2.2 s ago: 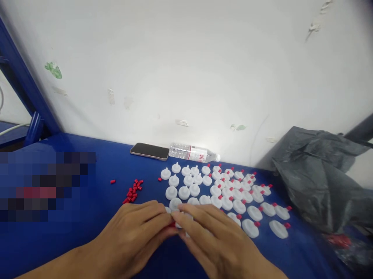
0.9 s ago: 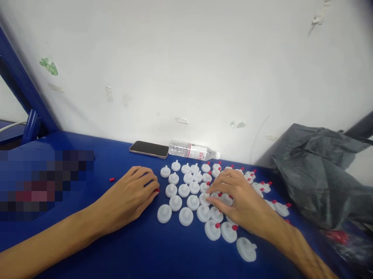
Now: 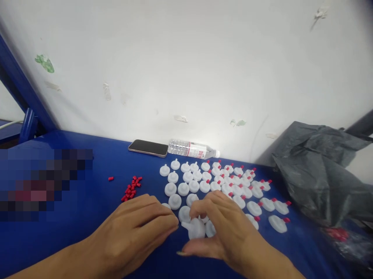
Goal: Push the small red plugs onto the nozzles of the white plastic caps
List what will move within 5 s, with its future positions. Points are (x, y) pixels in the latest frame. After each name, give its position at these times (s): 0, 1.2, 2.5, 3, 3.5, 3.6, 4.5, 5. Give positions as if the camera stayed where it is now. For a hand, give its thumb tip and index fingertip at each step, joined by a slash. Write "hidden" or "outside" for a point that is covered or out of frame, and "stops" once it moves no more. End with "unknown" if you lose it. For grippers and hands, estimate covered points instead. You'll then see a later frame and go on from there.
white plastic nozzle cap: (195, 228) (186, 229) (205, 198) (205, 198) (205, 198) (205, 198) (205, 198) hidden
white plastic nozzle cap: (203, 213) (203, 213) (203, 213) (206, 197) (201, 227) (199, 240) (187, 233) (213, 207)
small red plug: hidden (172, 230) hidden hidden (209, 193) (209, 193) (209, 193) hidden
small red plug: hidden hidden hidden (158, 183) hidden hidden hidden (200, 202)
left hand: (170, 227)/(180, 230) (163, 226)/(173, 246) (139, 181)/(140, 189) (151, 184)/(159, 184) (173, 233)/(187, 233) (179, 246)/(189, 251) unknown
right hand: (173, 258)/(191, 220) (184, 241)/(176, 243) (207, 194)/(205, 191) (214, 196)/(213, 203) unknown

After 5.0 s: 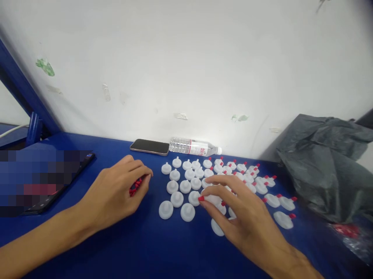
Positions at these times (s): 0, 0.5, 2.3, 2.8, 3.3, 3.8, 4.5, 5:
white plastic nozzle cap: (214, 203) (205, 210) hidden hidden hidden hidden (203, 213) (203, 213)
white plastic nozzle cap: (188, 212) (188, 212) (193, 215) (190, 220) (185, 230) (186, 235) (173, 225) (165, 219)
small red plug: (201, 199) (208, 203) hidden hidden hidden hidden (206, 209) hidden
small red plug: hidden hidden (160, 192) (165, 207) (171, 226) (173, 231) (168, 226) (165, 222)
left hand: (147, 176)/(150, 181) (141, 186)/(132, 193) (155, 194)/(163, 195) unknown
right hand: (207, 197)/(203, 199) (208, 203)/(206, 210) (194, 219)/(184, 205) (189, 226)/(183, 212) (181, 234)/(176, 214) (181, 245)/(175, 221) (197, 221)/(191, 197) (192, 212)/(188, 197)

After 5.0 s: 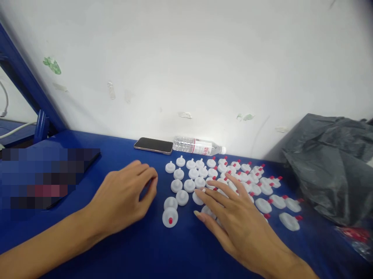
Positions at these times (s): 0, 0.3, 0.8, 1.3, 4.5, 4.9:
white plastic nozzle cap: (198, 198) (198, 211) (195, 216) (196, 217) (190, 216) (190, 216)
left hand: (153, 178)/(151, 187) (145, 171)/(145, 175) (149, 175)/(146, 180) (148, 175)/(148, 181) unknown
right hand: (196, 211)/(193, 196) (199, 218)/(193, 209) (198, 220)/(187, 213) (193, 225)/(188, 215) (201, 203)/(193, 184) (201, 204)/(193, 184)

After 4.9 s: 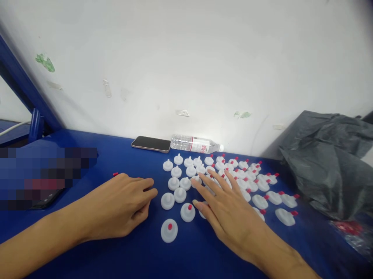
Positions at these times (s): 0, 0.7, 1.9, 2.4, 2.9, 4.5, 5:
white plastic nozzle cap: (196, 181) (183, 197) (178, 222) (201, 180) (196, 183) stops
white plastic nozzle cap: (200, 170) (200, 170) (200, 170) (200, 169) (199, 169) (173, 183) (175, 191)
small red plug: hidden (174, 199) (183, 221) hidden hidden hidden hidden
left hand: (145, 197)/(141, 209) (167, 201)/(182, 198) unknown
right hand: (198, 201)/(190, 182) (197, 217)/(181, 212) (193, 237)/(176, 228) (203, 184)/(191, 168) (198, 179)/(191, 181) (189, 192)/(168, 188) (184, 199)/(168, 199)

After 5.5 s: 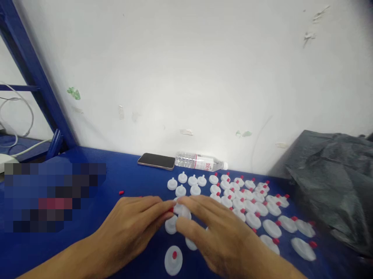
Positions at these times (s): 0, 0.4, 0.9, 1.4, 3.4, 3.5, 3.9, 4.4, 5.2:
white plastic nozzle cap: (182, 212) (210, 181) (205, 186) (204, 191) (204, 191) (204, 191) (204, 191) (204, 191) hidden
white plastic nozzle cap: (202, 181) (202, 181) (202, 181) (202, 181) (178, 214) (181, 212) (204, 173) (203, 180) (202, 182)
small red plug: (172, 209) (190, 192) (205, 178) (205, 184) (205, 184) (205, 184) (205, 184) hidden hidden
small red plug: hidden hidden hidden hidden hidden (169, 211) (201, 166) (205, 174) (205, 177)
left hand: (163, 212)/(177, 208) (144, 183)/(144, 189) (143, 191)/(141, 204) (144, 193)/(144, 201) unknown
right hand: (196, 223)/(171, 225) (210, 181)/(200, 177) (209, 188)/(202, 193) (212, 197)/(202, 197) (187, 220)/(170, 230) (189, 217)/(170, 227) (209, 177)/(197, 169) (204, 183)/(198, 182) (199, 185)/(191, 174)

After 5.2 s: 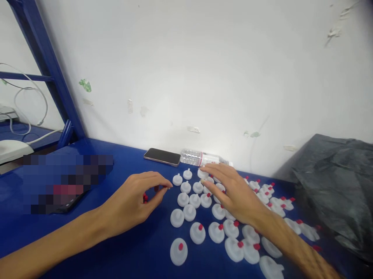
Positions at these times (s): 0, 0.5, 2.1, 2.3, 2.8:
white plastic nozzle cap: (203, 174) (184, 199) (187, 204) (202, 189) (212, 185)
small red plug: (169, 188) (177, 196) hidden (193, 185) (207, 180)
left hand: (165, 187)/(172, 191) (175, 194)/(179, 197) unknown
right hand: (205, 182)/(197, 170) (190, 213)/(177, 214) (194, 214)/(174, 219) (207, 194)/(187, 184) (216, 188)/(201, 179)

